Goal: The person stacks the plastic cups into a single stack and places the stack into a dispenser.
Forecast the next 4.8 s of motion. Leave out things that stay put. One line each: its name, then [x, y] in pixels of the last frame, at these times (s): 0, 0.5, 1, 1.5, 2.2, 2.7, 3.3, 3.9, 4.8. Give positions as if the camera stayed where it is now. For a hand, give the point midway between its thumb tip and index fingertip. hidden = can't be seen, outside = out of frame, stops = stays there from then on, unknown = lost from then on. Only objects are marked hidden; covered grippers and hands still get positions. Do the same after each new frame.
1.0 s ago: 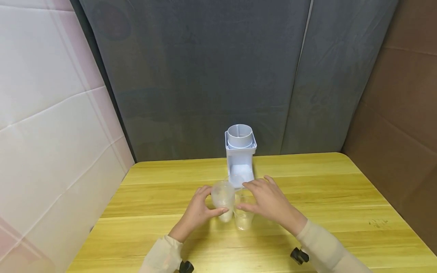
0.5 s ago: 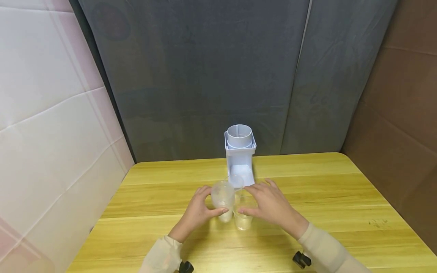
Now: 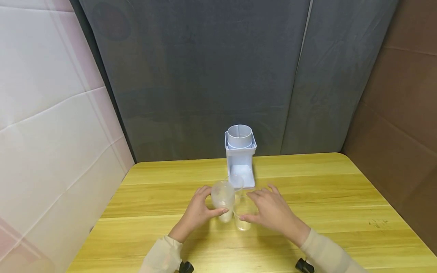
clear plastic cup: [244, 211] [244, 211] [244, 211] [246, 211] [250, 204] [250, 201] [251, 192] [250, 187] [249, 180]
right hand: [234, 205] [235, 207] [235, 208] [236, 207] [240, 199] [240, 194] [241, 186] [241, 182] [240, 174]

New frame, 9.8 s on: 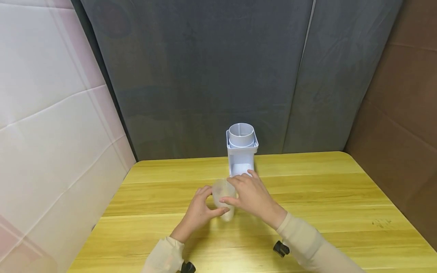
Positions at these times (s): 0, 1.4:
right hand: [215, 190] [231, 176]

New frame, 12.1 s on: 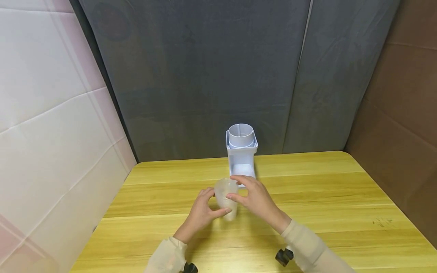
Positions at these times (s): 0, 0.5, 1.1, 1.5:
stack of clear plastic cups: [227, 199] [228, 199] [232, 195] [236, 184]
left hand: [218, 199] [220, 199] [224, 194] [228, 184]
right hand: [219, 186] [220, 187] [225, 183] [229, 173]

